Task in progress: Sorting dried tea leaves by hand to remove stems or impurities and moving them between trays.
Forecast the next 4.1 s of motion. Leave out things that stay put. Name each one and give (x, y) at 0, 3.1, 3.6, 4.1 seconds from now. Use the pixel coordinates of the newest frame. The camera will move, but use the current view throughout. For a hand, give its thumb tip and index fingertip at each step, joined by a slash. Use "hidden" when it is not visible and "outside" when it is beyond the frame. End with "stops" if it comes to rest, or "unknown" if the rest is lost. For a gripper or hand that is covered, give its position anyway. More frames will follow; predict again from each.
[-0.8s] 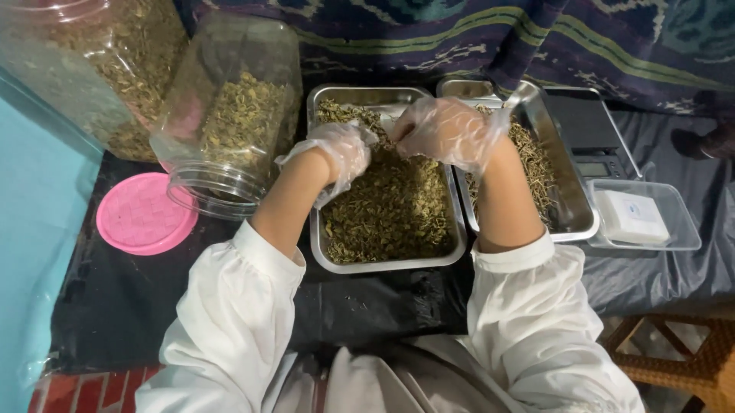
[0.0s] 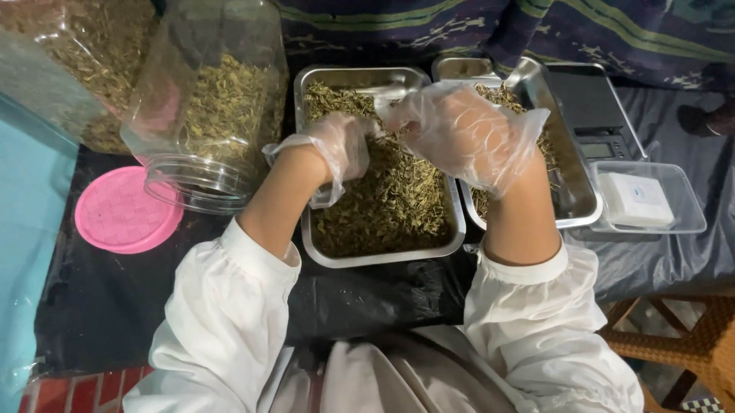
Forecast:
left hand: (333, 167)/(363, 151) (292, 147)/(312, 153) (298, 143)/(316, 156) (335, 132)/(337, 155)
right hand: (413, 132)/(392, 127) (364, 146)/(351, 157) (400, 154)/(435, 151) (520, 128)/(527, 113)

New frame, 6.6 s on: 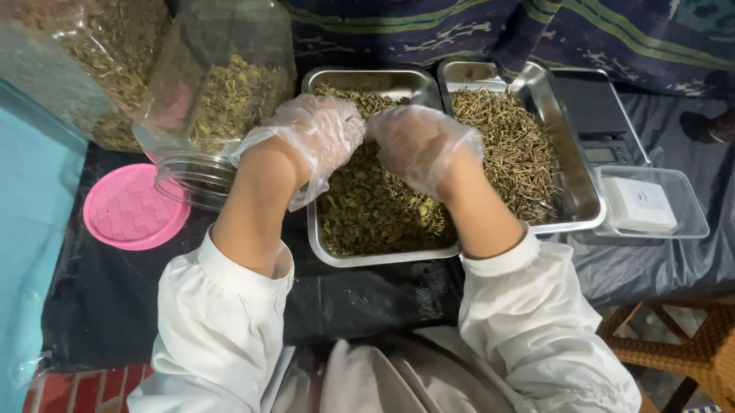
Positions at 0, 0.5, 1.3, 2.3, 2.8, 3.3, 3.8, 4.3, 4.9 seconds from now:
left hand: (310, 138)/(323, 150) (347, 130)/(345, 149) (361, 142)/(352, 153) (348, 144)/(344, 155) (343, 147)/(341, 150) (343, 158)/(348, 150) (367, 153)/(356, 145) (363, 132)/(364, 128) (333, 142)/(325, 155)
right hand: (422, 146)/(417, 137) (415, 126)/(404, 124) (425, 148)/(405, 154) (424, 136)/(437, 131) (363, 179)/(359, 173) (423, 133)/(435, 130) (436, 170)/(427, 166) (384, 123)/(375, 130) (451, 151)/(428, 158)

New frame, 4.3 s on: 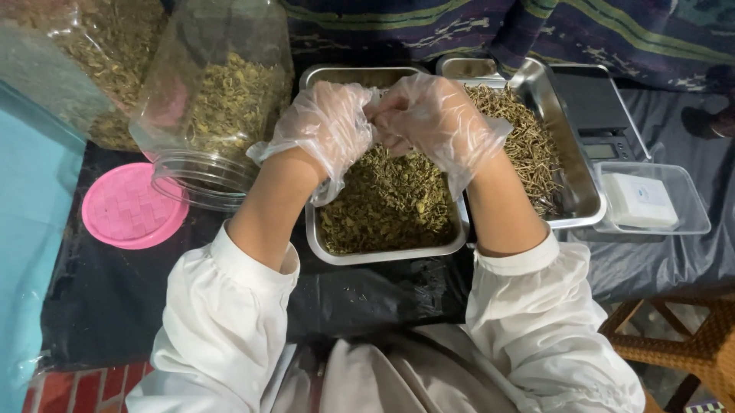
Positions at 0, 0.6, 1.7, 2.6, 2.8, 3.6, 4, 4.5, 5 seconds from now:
left hand: (359, 127)/(360, 124) (329, 138)/(321, 151) (288, 157)/(301, 151) (294, 144)/(308, 138) (291, 138)/(304, 133) (326, 127)/(348, 134) (330, 123)/(357, 125) (320, 142)/(331, 139) (347, 119)/(362, 117)
right hand: (380, 118)/(371, 125) (448, 146)/(426, 154) (372, 142)/(366, 144) (373, 119)/(360, 133) (412, 164)/(392, 158) (361, 131)/(354, 145) (376, 121)/(357, 120) (376, 103)/(363, 107) (412, 199)/(414, 197)

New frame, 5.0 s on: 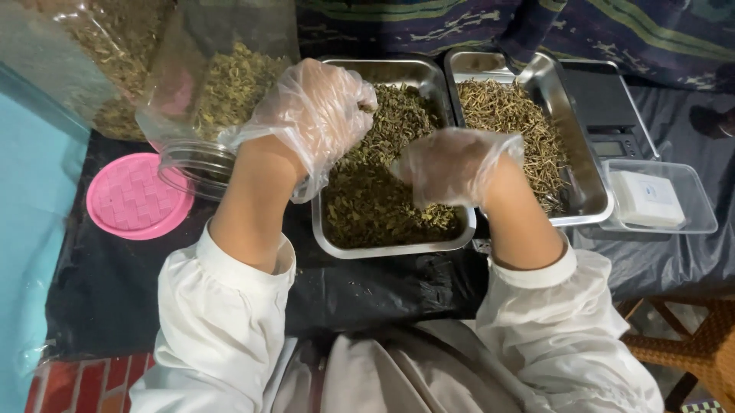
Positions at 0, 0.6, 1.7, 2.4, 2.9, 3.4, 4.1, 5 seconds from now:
handful of dried green tea leaves: (365, 107) (385, 120) (257, 231) hidden hidden hidden hidden hidden
left hand: (357, 113)/(371, 112) (337, 153)/(350, 141) (222, 297)/(270, 212) (179, 135)/(178, 126) (248, 204)/(244, 172) (202, 278)/(283, 204) (325, 193)/(313, 200) (333, 194)/(324, 208)
right hand: (420, 195)/(422, 194) (400, 137)/(399, 137) (396, 165)/(378, 139) (382, 163)/(374, 143) (384, 158)/(375, 141) (391, 162)/(374, 135) (386, 165)/(372, 140) (375, 160)/(380, 158)

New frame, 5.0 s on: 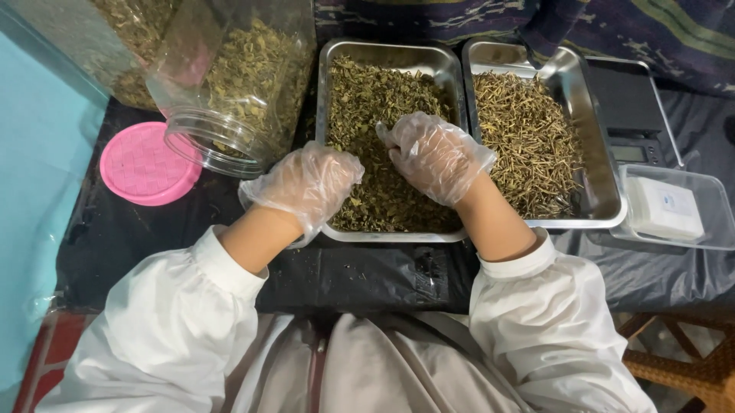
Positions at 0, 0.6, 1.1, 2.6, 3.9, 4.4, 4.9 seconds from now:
pinch of dried green tea leaves: hidden hidden (354, 165) (241, 121) hidden hidden hidden
left hand: (338, 176)/(329, 189) (348, 194)/(339, 204) (348, 186)/(348, 168) (235, 97)/(226, 95) (349, 130)/(357, 107) (342, 137)/(348, 116) (344, 139)/(347, 118)
right hand: (383, 145)/(389, 144) (388, 147)/(391, 147) (397, 130)/(393, 126) (401, 136)/(402, 133) (405, 119)/(402, 106) (385, 214)/(393, 133) (419, 145)/(414, 131)

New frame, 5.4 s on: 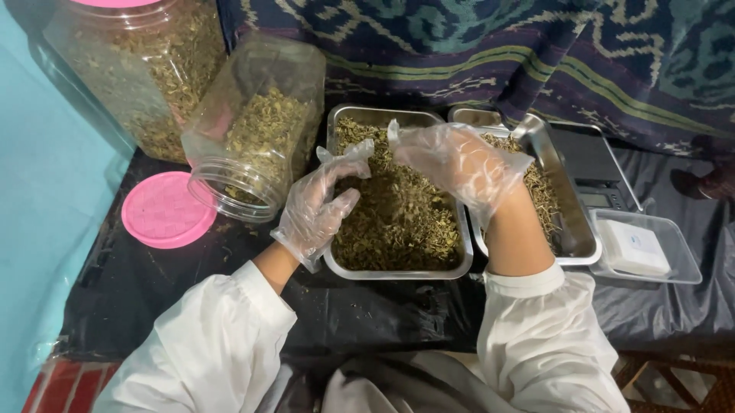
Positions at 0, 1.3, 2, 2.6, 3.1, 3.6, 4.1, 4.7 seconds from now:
left hand: (362, 185)/(367, 166) (354, 187)/(357, 172) stops
right hand: (407, 157)/(396, 143) (407, 154)/(398, 157) (421, 162)/(415, 167) (427, 196)/(443, 200) (424, 189)/(443, 200) (488, 155)/(498, 174) (400, 195)/(400, 197) (437, 171)/(435, 161)

